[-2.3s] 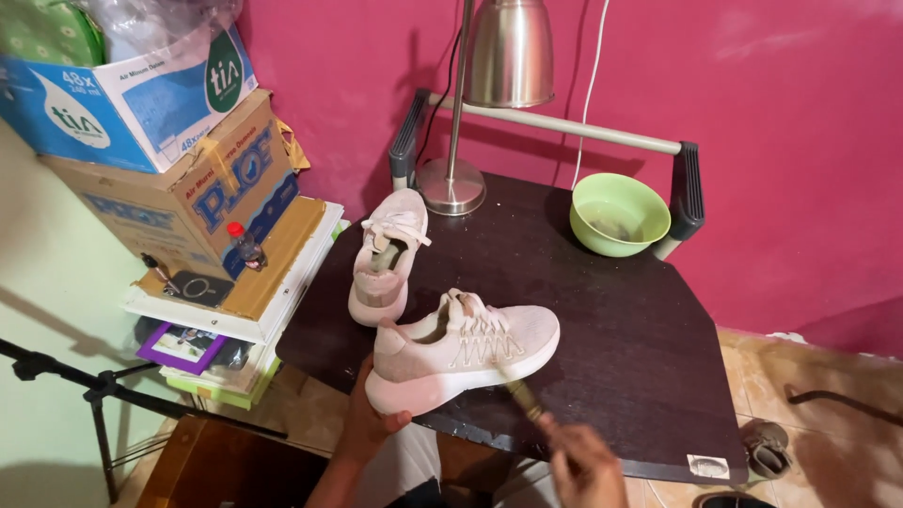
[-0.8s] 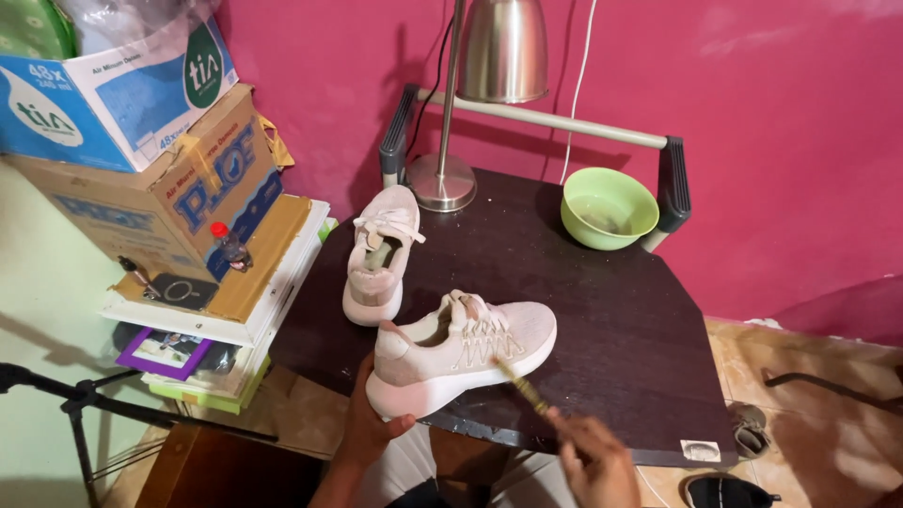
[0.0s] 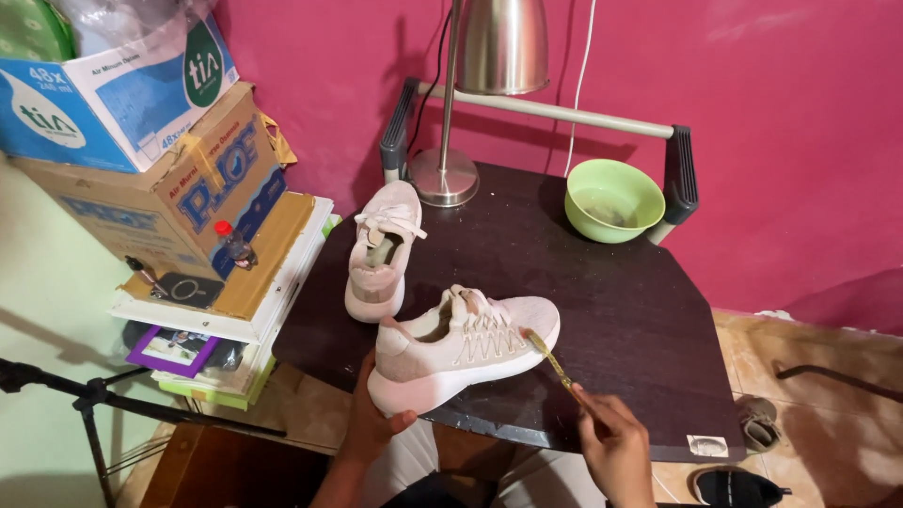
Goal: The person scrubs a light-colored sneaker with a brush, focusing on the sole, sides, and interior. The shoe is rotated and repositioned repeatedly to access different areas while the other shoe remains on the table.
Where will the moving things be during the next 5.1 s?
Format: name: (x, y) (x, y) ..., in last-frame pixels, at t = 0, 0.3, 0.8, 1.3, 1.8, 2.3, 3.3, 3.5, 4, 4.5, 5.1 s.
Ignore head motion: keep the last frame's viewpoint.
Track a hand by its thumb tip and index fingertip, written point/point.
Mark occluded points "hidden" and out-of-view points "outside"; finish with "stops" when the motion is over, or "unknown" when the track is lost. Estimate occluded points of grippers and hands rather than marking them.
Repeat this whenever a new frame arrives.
light pink sneaker: (461, 349) (462, 350) (464, 350) (463, 347) (464, 340) (464, 333) (474, 309) (479, 306) stops
yellowish toothbrush: (555, 365) (533, 381) (528, 383) (544, 384) (522, 392) (546, 358) (541, 357) (494, 368) (496, 360) (512, 367) (495, 364)
left hand: (413, 414)/(388, 346) (413, 414)/(391, 346) (414, 412)/(390, 345) (413, 409)/(390, 344) (421, 406)/(394, 350) (428, 396)/(396, 356) (426, 359)/(402, 312) (436, 357)/(408, 307) (450, 355)/(420, 305) (454, 353)/(422, 305) (447, 359)/(404, 305)
right hand: (579, 422)/(565, 399) (575, 428)/(561, 398) (574, 421)/(556, 397) (572, 424)/(563, 398) (546, 436)/(539, 412) (549, 423)/(546, 402) (554, 409)/(544, 387) (535, 415)/(526, 392) (545, 412)/(529, 392) (545, 411)/(534, 386) (544, 415)/(530, 384)

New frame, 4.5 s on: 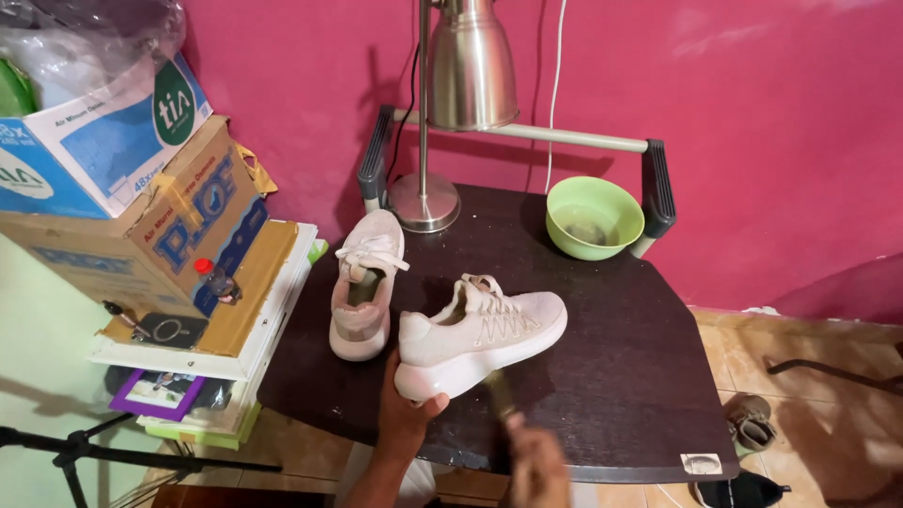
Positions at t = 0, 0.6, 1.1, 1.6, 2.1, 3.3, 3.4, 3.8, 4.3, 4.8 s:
light pink sneaker: (477, 336) (472, 338) (463, 343) (462, 347) (461, 347) (460, 350) (461, 352) (460, 352) (463, 354) (458, 361)
yellowish toothbrush: (502, 398) (485, 397) (479, 399) (537, 378) (552, 366) (517, 390) (515, 393) (493, 409) (493, 400) (537, 374)
left hand: (442, 392)/(408, 341) (436, 398)/(390, 342) (424, 404)/(379, 343) (423, 406)/(379, 346) (423, 407)/(380, 348) (426, 413)/(383, 352) (426, 413)/(383, 353) (425, 413)/(381, 356) (428, 420)/(387, 356) (420, 426)/(380, 361)
right hand: (539, 442)/(525, 418) (538, 446)/(521, 417) (527, 427)/(527, 431) (559, 423)/(550, 397) (567, 424)/(558, 396) (535, 444)/(530, 409) (525, 448)/(521, 419) (528, 456)/(522, 425) (538, 450)/(526, 422) (551, 436)/(549, 403)

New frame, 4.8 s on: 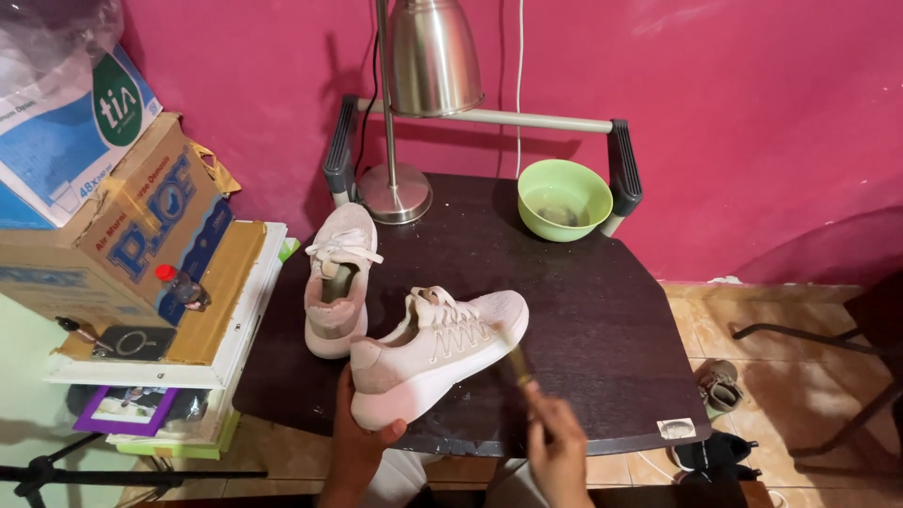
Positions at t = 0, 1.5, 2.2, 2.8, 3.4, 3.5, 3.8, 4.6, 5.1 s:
light pink sneaker: (437, 353) (434, 348) (435, 350) (432, 346) (430, 348) (432, 348) (437, 357) (410, 379) (411, 383)
yellowish toothbrush: (516, 360) (479, 396) (469, 401) (456, 399) (467, 402) (496, 369) (474, 401) (535, 355) (525, 397)
left hand: (402, 421)/(358, 359) (401, 418)/(355, 361) (398, 417)/(355, 361) (397, 412)/(353, 362) (398, 414)/(353, 368) (401, 415)/(355, 369) (405, 427)/(357, 365) (358, 447)/(330, 359) (359, 455)/(328, 365)
right hand: (533, 419)/(529, 387) (516, 441)/(504, 410) (511, 436)/(496, 410) (501, 447)/(488, 414) (500, 457)/(488, 423) (508, 442)/(500, 412) (503, 445)/(496, 413) (560, 413)/(546, 382) (560, 435)/(543, 400)

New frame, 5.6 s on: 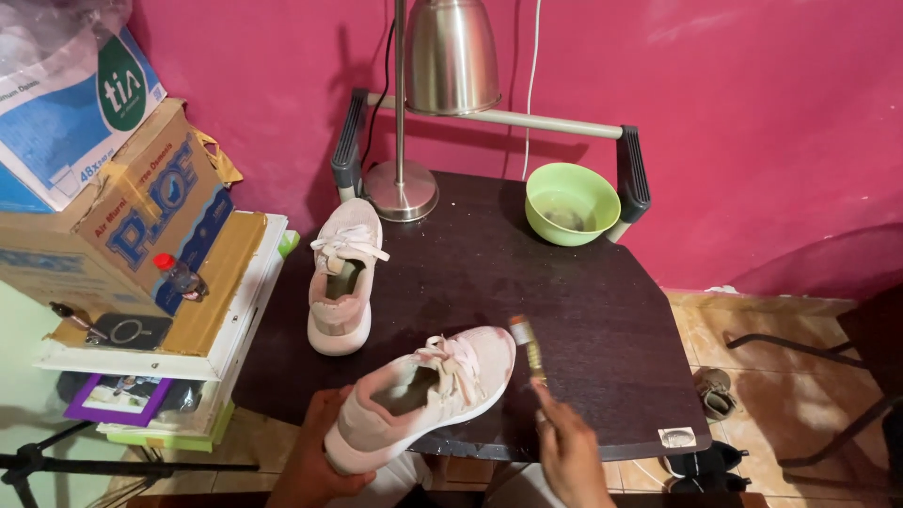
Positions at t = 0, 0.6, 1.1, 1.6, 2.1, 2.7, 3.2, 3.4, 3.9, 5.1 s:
light pink sneaker: (420, 395) (454, 412) (470, 411) (471, 416) (470, 417) (439, 394) (412, 381) (407, 375) (436, 351) (457, 387)
yellowish toothbrush: (532, 351) (509, 373) (530, 368) (544, 362) (549, 346) (540, 346) (530, 342) (549, 334) (465, 399) (455, 432)
left hand: (375, 475)/(353, 391) (419, 492)/(406, 456) (435, 489)/(415, 456) (404, 465)/(402, 445) (402, 469)/(399, 448) (387, 434)/(388, 402) (368, 470)/(343, 394) (367, 463)/(326, 392) (420, 435)/(372, 371) (452, 461)/(389, 388)
right hand: (542, 421)/(541, 382) (556, 419)/(539, 385) (581, 415)/(560, 384) (569, 419)/(566, 387) (576, 401)/(567, 367) (561, 403)/(555, 371) (561, 393)/(548, 366) (571, 390)/(558, 360) (487, 443)/(483, 420) (507, 479)/(482, 451)

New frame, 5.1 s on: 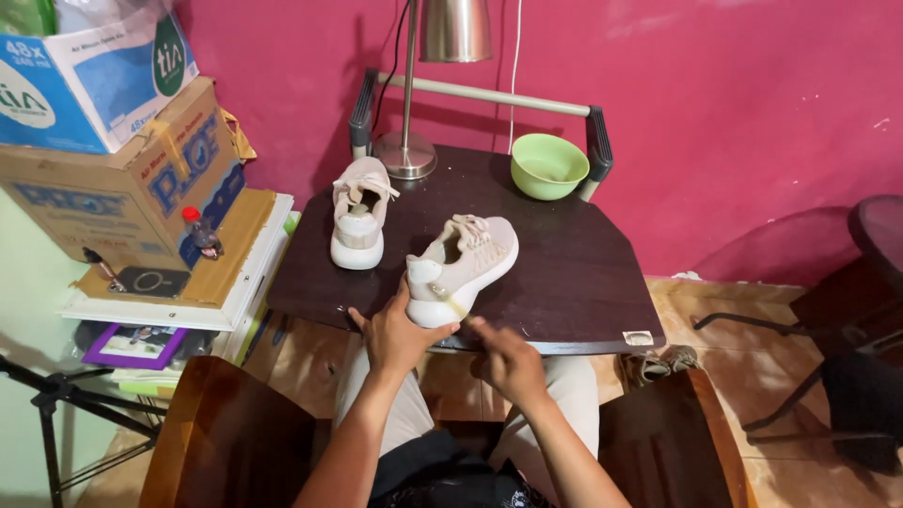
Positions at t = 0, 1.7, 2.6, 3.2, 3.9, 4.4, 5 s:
light pink sneaker: (460, 268) (497, 249) (466, 252) stops
yellowish toothbrush: (457, 309) (590, 295) (540, 280) (502, 269) (504, 292) (502, 299) (513, 288)
left hand: (456, 326)/(405, 272) (470, 315)/(486, 291) (421, 295)/(441, 300) (405, 313)/(435, 293) (403, 310)/(433, 291) (407, 313)/(440, 291) (407, 306)/(431, 287)
right hand: (499, 348)/(480, 319) (603, 340)/(598, 334) unknown

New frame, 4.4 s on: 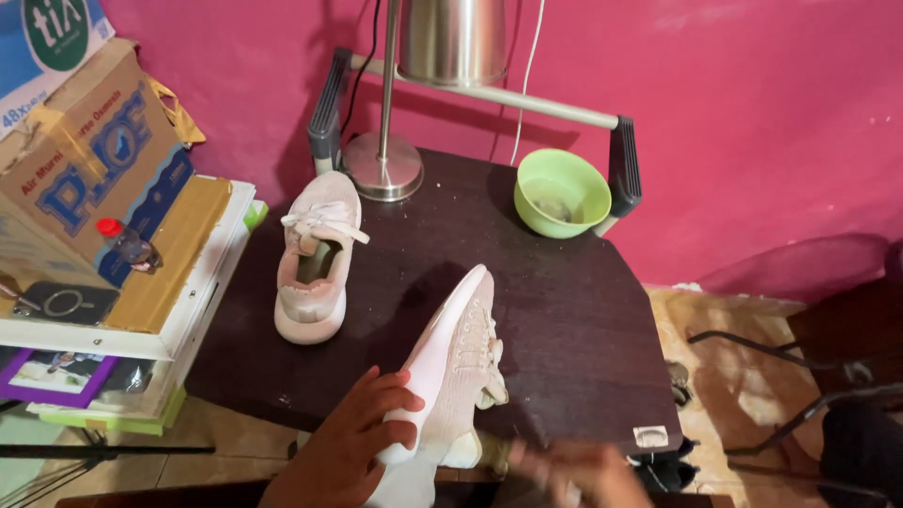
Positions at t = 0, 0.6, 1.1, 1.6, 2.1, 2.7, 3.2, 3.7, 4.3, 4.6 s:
light pink sneaker: (444, 370) (440, 363) (438, 365) (447, 369) (452, 378) (450, 379) (451, 378) (437, 374) (426, 371) (423, 362)
yellowish toothbrush: (492, 452) (508, 400) (490, 389) (491, 383) (494, 353) (487, 422) (494, 359) (485, 296) (500, 284) (504, 282)
left hand: (362, 458)/(406, 442) (363, 444)/(394, 435) (360, 443)/(389, 441) (371, 446)/(403, 448) (386, 443)/(405, 463) (391, 446)/(406, 467) (403, 452)/(404, 461) (362, 438)/(379, 448) (346, 437)/(356, 441) (337, 440)/(355, 434)
right hand: (531, 461)/(508, 430) (543, 441)/(526, 434) (528, 440)/(511, 438) (524, 427)/(502, 430) (533, 394)/(509, 369) (523, 428)/(496, 408) (537, 367)/(509, 344) (526, 322)/(510, 303) (529, 314)/(518, 294) (530, 315)/(518, 297)

